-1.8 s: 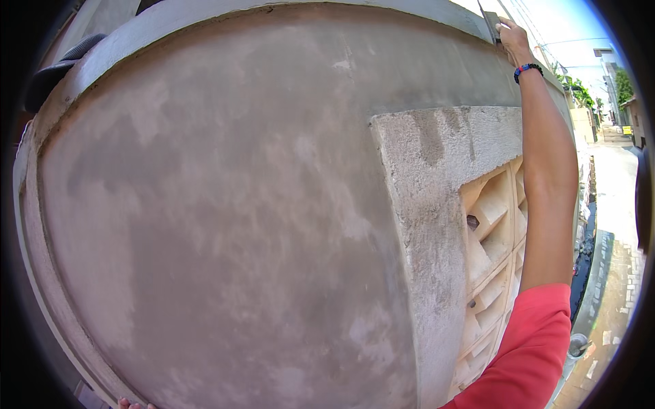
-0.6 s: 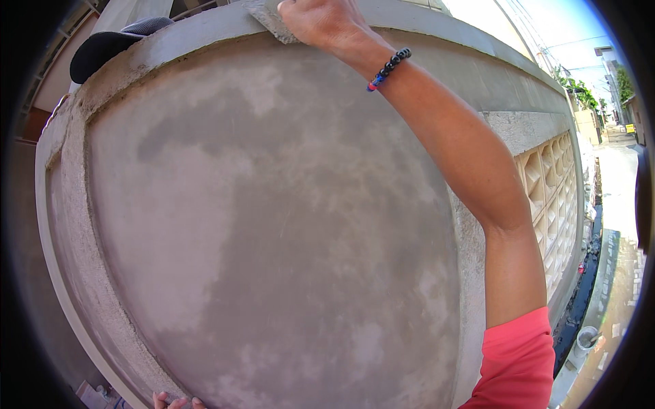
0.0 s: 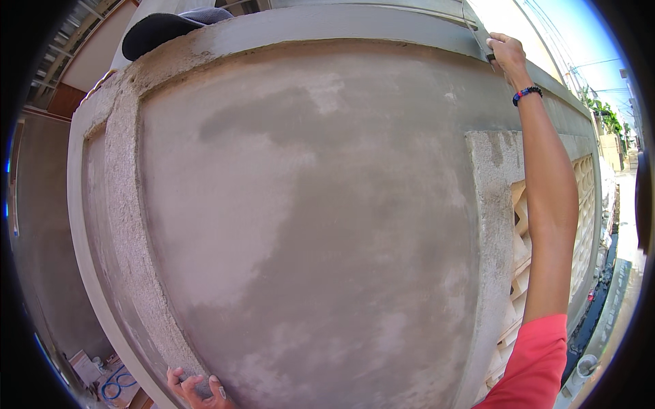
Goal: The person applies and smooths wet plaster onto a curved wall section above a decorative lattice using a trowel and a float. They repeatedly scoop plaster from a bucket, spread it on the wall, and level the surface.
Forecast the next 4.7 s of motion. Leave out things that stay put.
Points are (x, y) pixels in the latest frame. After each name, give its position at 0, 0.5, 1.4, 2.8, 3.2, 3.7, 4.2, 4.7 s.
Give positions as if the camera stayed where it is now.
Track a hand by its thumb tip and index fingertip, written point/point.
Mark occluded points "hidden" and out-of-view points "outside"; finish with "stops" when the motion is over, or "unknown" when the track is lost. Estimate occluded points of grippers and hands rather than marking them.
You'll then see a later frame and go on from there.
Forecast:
small plaster-coated trowel: (484, 43) (292, 20) (442, 81) hidden hidden hidden hidden hidden
left hand: (211, 379)/(193, 377) (219, 383)/(209, 385) (227, 381)/(214, 378) (246, 395)/(229, 389) outside unknown
right hand: (489, 39)/(491, 35) (299, 3)/outside (476, 90)/(455, 78) unknown

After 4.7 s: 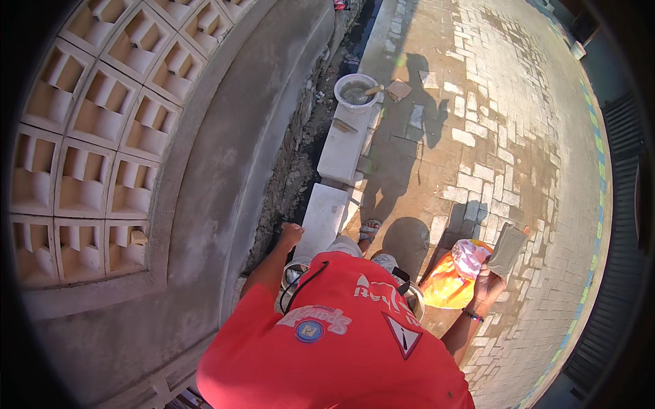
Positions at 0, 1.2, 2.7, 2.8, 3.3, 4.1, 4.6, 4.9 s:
small plaster-coated trowel: (507, 251) (328, 59) hidden hidden hidden hidden hidden hidden
left hand: (303, 232)/(302, 232) (180, 238)/(173, 241) unknown
right hand: (503, 269)/(504, 255) (344, 59)/(334, 59) unknown

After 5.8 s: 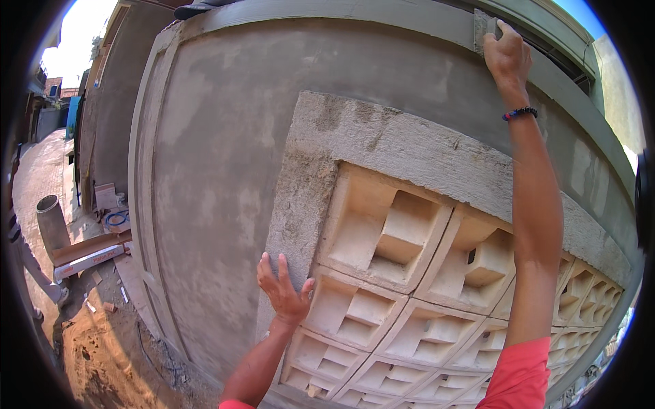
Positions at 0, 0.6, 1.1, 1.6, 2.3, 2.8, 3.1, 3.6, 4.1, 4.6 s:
small plaster-coated trowel: (484, 32) (538, 71) (621, 163) (608, 152) (581, 119) (627, 181) (603, 140) (626, 191) (584, 358) outside
left hand: (313, 279)/(282, 257) (304, 278)/(274, 255) (296, 274)/(271, 253) (284, 269)/(264, 250) (278, 264)/(259, 247) (273, 264)/(257, 246) (271, 263)/(255, 245) (275, 266)/(259, 247) (279, 253)/(256, 234) (263, 245)/(244, 231)
right hand: (495, 34)/(503, 21) (549, 68)/(552, 56) (626, 168)/(631, 163) (619, 152)/(623, 141) (590, 134)/(588, 131) (632, 188)/(636, 183) (613, 147)/(614, 136) (634, 193)/(633, 182) (585, 365)/(591, 350) unknown

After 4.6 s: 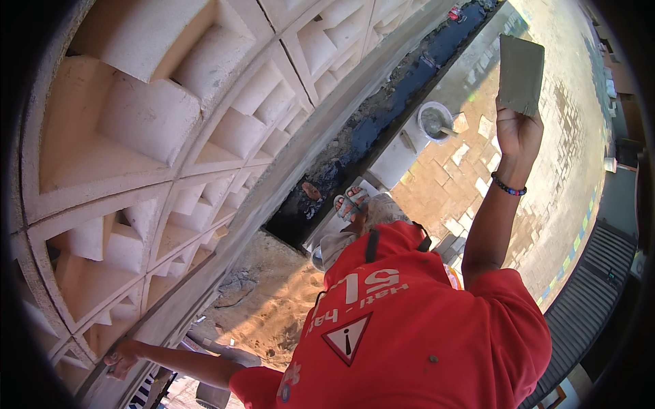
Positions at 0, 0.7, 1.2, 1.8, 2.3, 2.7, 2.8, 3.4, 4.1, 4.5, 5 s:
small plaster-coated trowel: (520, 75) (514, 41) (545, 46) (543, 34) (539, 33) (537, 36) (535, 35) (525, 28) (533, 21) (520, 20) outside
right hand: (528, 97)/(522, 78) (530, 57)/(520, 34) (559, 58)/(552, 37) (544, 53)/(543, 33) (547, 53)/(540, 33) (544, 53)/(539, 35) (542, 52)/(537, 35) (532, 47)/(529, 30) (538, 41)/(537, 23) (527, 39)/(525, 22) outside

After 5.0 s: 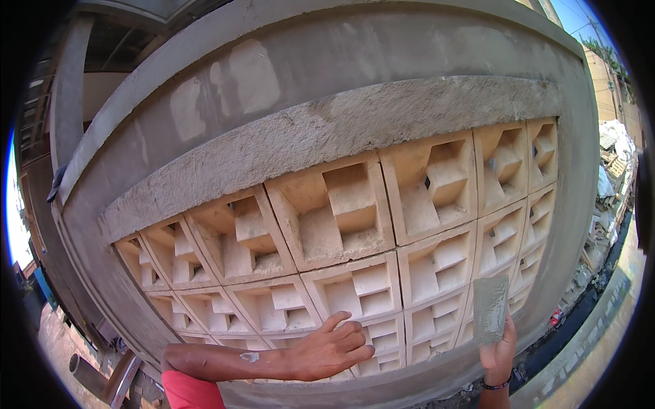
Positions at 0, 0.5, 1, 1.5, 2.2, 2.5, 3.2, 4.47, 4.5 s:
small plaster-coated trowel: (490, 309) (459, 191) (422, 272) (361, 338) (473, 361) outside hidden outside outside
left hand: (352, 353)/(361, 349) outside outside outside outside outside outside outside outside
right hand: (506, 316)/(499, 300) (490, 215)/(470, 192) (433, 297)/(415, 276) (376, 349)/(364, 338) (476, 376)/(470, 366) outside unknown

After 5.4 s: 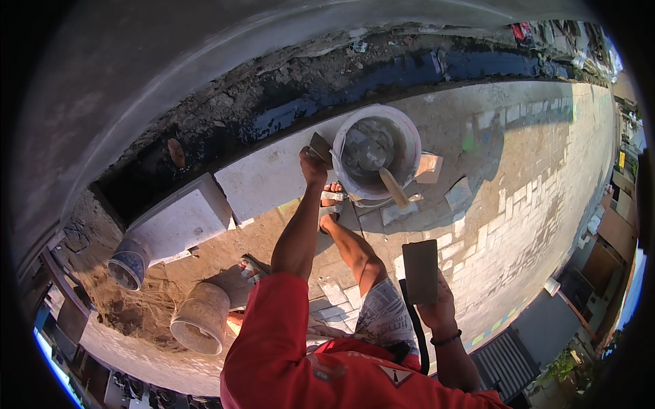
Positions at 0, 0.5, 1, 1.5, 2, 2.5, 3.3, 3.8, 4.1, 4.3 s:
small plaster-coated trowel: (421, 272) (409, 246) hidden hidden hidden hidden hidden hidden hidden hidden
larger rectangular wooden float: (321, 149) (304, 211) hidden hidden hidden hidden hidden hidden hidden hidden
left hand: (323, 161)/(307, 147) (282, 171)/(285, 166) (206, 362)/(237, 354) unknown
right hand: (434, 278)/(424, 264) (434, 263)/(414, 240) unknown

